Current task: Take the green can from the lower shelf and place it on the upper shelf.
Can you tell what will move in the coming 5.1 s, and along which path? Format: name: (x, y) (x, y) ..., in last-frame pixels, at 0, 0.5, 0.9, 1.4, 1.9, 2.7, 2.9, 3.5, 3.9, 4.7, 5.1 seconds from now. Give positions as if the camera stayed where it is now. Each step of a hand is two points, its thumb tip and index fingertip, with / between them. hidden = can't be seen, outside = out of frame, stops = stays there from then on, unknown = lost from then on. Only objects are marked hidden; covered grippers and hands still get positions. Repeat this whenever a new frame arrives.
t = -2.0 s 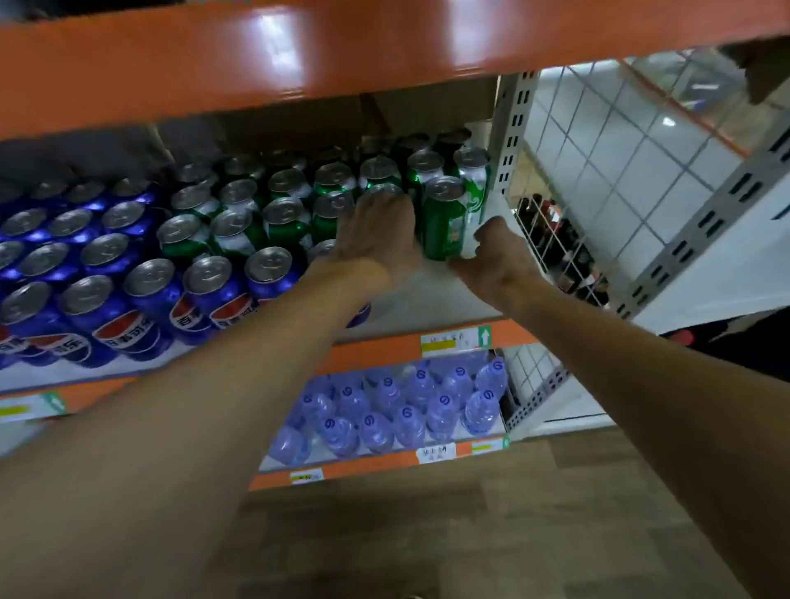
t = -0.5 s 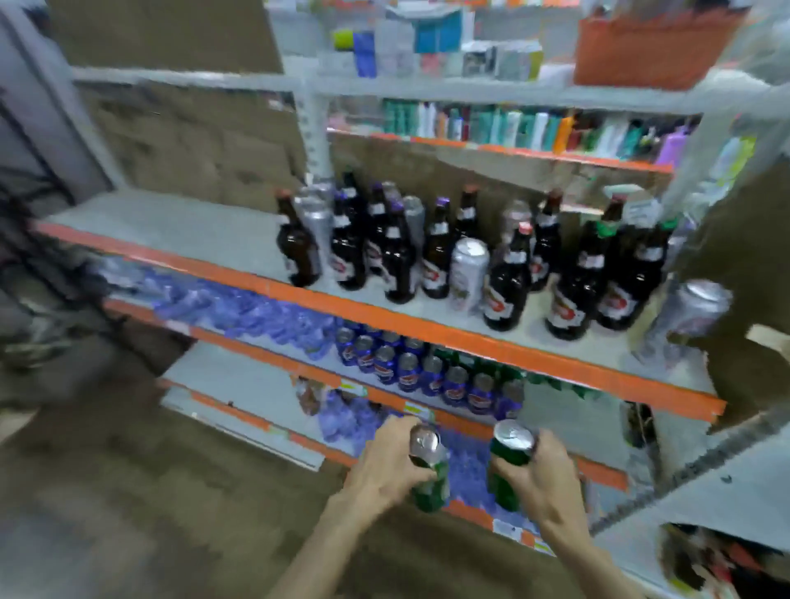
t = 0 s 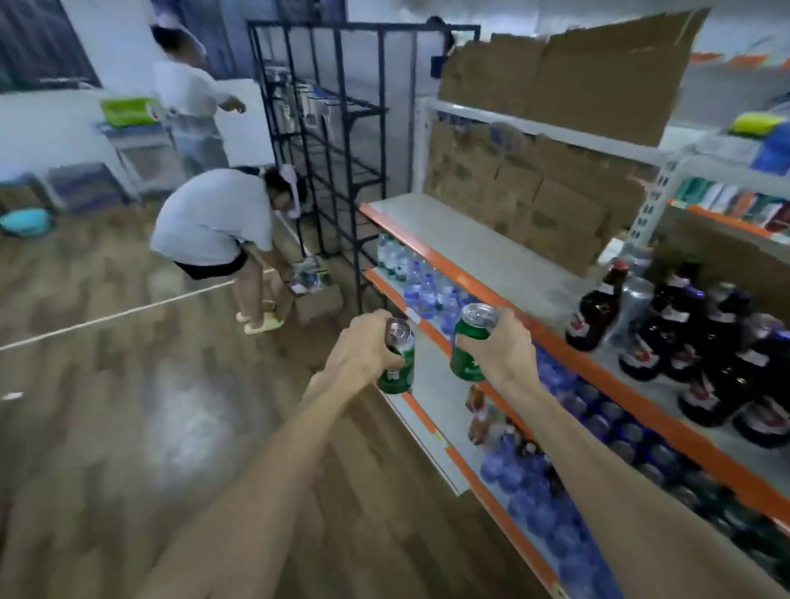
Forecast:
green soda can: (396, 357) (317, 255) (276, 197) (296, 178) (254, 185) (337, 148) (365, 142) (408, 140) (406, 148) (390, 161) (414, 176)
green soda can: (472, 342) (369, 242) (313, 195) (312, 181) (256, 188) (343, 148) (381, 146) (419, 140) (416, 146) (397, 158) (417, 174)
left hand: (402, 363)/(395, 333) (319, 256)/(315, 236) (276, 197)/(277, 183) (296, 183)/(307, 175) (257, 193)/(271, 184) (340, 155)/(354, 144) (367, 149)/(379, 139) (410, 147)/(420, 138) (407, 155)/(418, 147) (392, 168)/(402, 158) (415, 181)/(423, 171)
right hand: (454, 335)/(486, 318) (350, 231)/(385, 224) (299, 189)/(324, 187) (314, 183)/(332, 185) (269, 193)/(285, 195) (351, 152)/(368, 151) (386, 150)/(405, 150) (419, 144)/(437, 147) (418, 152)/(435, 155) (401, 164)/(417, 164) (420, 176)/(435, 177)

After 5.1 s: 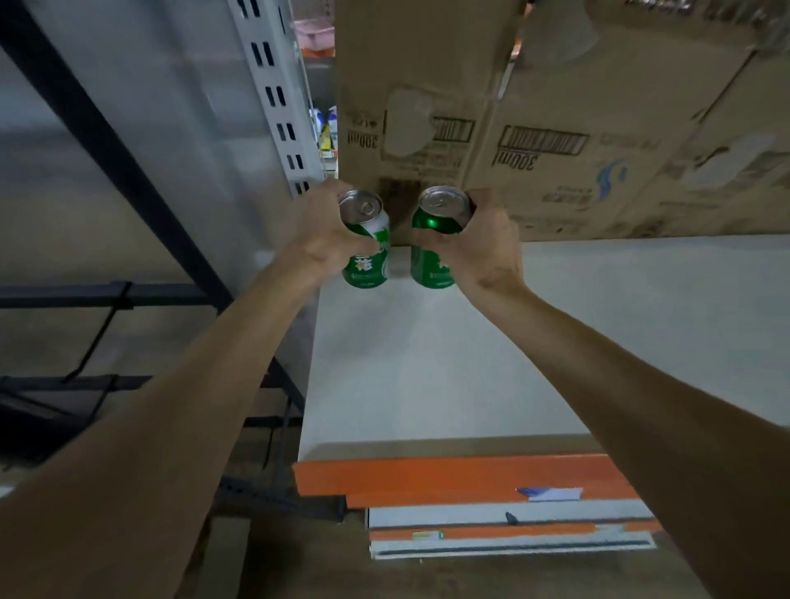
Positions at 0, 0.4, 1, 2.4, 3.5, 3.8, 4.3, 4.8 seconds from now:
green soda can: (364, 240) (360, 243) (361, 244) (355, 236) (388, 217) hidden hidden hidden
green soda can: (438, 237) (423, 239) (425, 240) (426, 233) (470, 221) hidden hidden hidden
left hand: (377, 249)/(358, 202) (374, 255)/(358, 203) (375, 270)/(346, 217) (366, 264)/(346, 208) (669, 285)/(651, 242) unknown
right hand: (409, 229)/(449, 202) (400, 234)/(439, 201) (411, 260)/(446, 226) (413, 258)/(445, 224) (727, 284)/(744, 268) unknown

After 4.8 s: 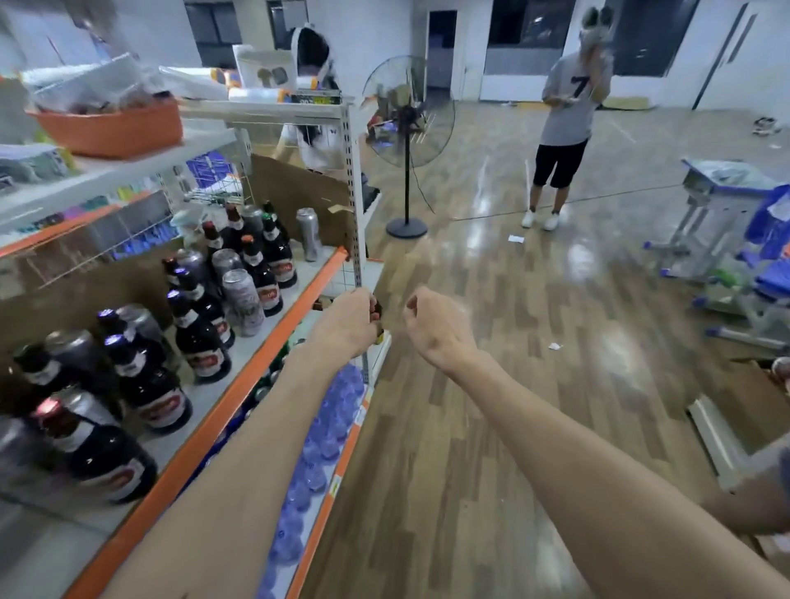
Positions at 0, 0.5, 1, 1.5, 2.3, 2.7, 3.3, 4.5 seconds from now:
green soda can: hidden hidden hidden hidden (295, 336) (294, 338) (298, 326) (313, 304)
green soda can: hidden hidden hidden hidden (316, 308) (309, 307) (309, 309) (329, 250)
left hand: (376, 324)/(370, 305) (375, 252)/(374, 251) (354, 253)/(349, 250) (348, 293)/(343, 295) (315, 327)/(308, 323) (292, 342)/(272, 344) (296, 326)/(280, 325) (312, 310)/(281, 312)
right hand: (412, 305)/(413, 311) (400, 239)/(400, 246) (358, 246)/(359, 251) (346, 280)/(345, 284) (318, 331)/(316, 324) (306, 314)/(305, 304) (297, 313)/(295, 302) (305, 273)/(295, 259)

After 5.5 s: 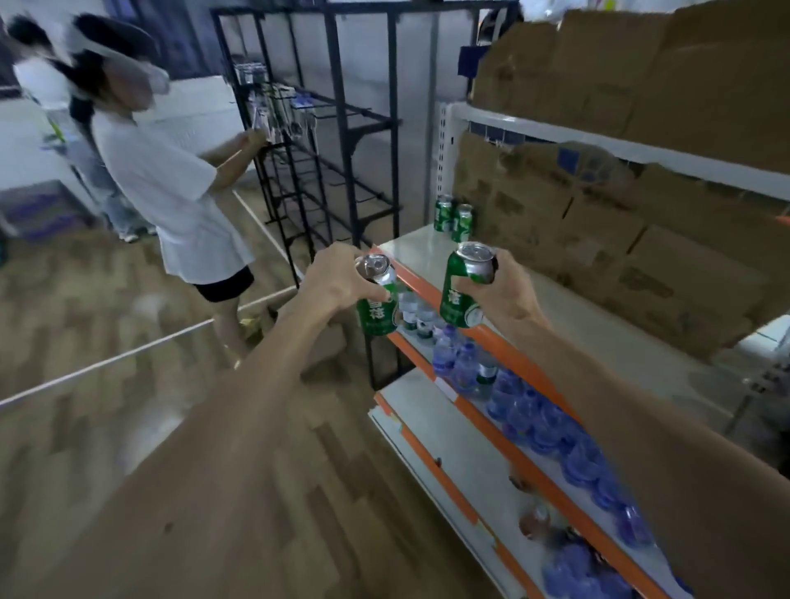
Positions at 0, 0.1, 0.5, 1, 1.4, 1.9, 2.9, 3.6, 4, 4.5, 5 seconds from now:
green soda can: (377, 295) (361, 283) (355, 219) (388, 188) (414, 197) (418, 208) stops
green soda can: (467, 284) (435, 272) (408, 219) (431, 205) (437, 209) (438, 217) (432, 218) (435, 220) stops
left hand: (391, 297)/(373, 277) (375, 285)/(361, 267) (369, 225)/(362, 215) (396, 198)/(396, 190) (420, 208)/(425, 199) (422, 219)/(431, 210) (424, 210)/(432, 206) stops
right hand: (454, 279)/(477, 255) (427, 268)/(447, 250) (409, 222)/(430, 209) (426, 207)/(450, 208) (434, 211)/(460, 213) (434, 221)/(456, 221) (434, 211)/(454, 217) (435, 222)/(450, 215) stops

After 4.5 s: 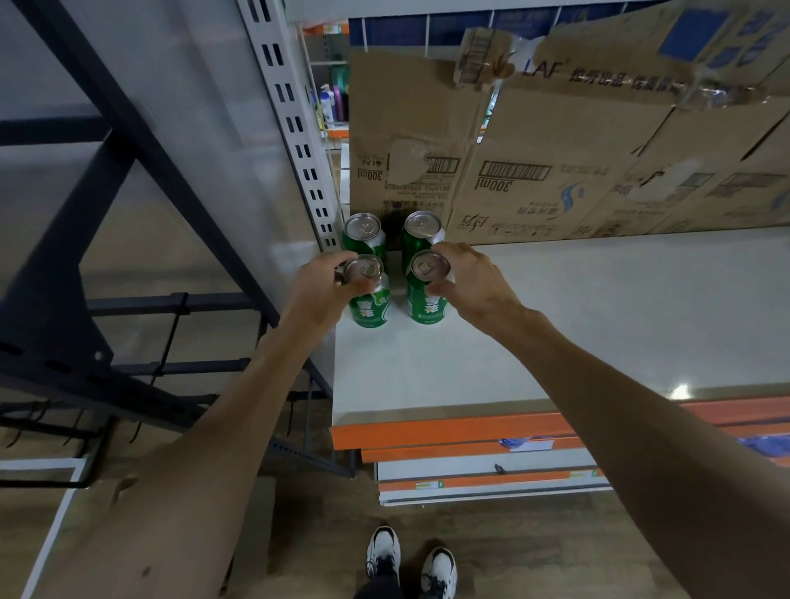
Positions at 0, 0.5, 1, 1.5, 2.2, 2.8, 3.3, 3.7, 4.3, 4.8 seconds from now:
left hand: (377, 278)/(366, 264) (380, 281)/(371, 263) (387, 268)/(365, 238) (720, 349)/(709, 317) outside outside outside outside outside outside
right hand: (429, 286)/(433, 251) (429, 289)/(434, 251) (437, 281)/(457, 241) (773, 366)/(784, 347) unknown

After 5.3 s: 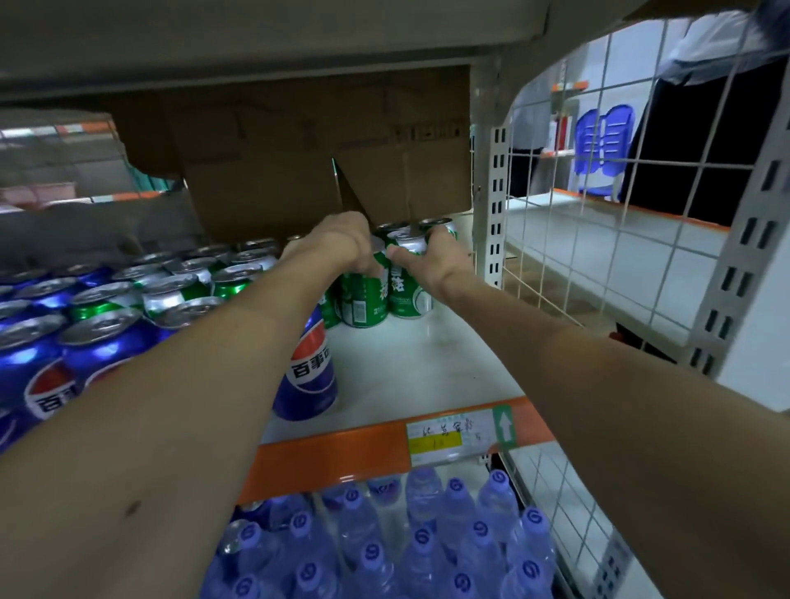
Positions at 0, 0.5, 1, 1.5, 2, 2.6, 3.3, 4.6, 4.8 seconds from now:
green soda can: (363, 288) (393, 254) hidden hidden hidden hidden hidden hidden hidden
green soda can: (410, 278) (444, 256) hidden hidden hidden hidden hidden hidden hidden
left hand: (384, 272)/(358, 257) (421, 244)/(386, 208) outside/(476, 1) unknown
right hand: (390, 245)/(422, 237) (435, 224)/(449, 218) outside unknown

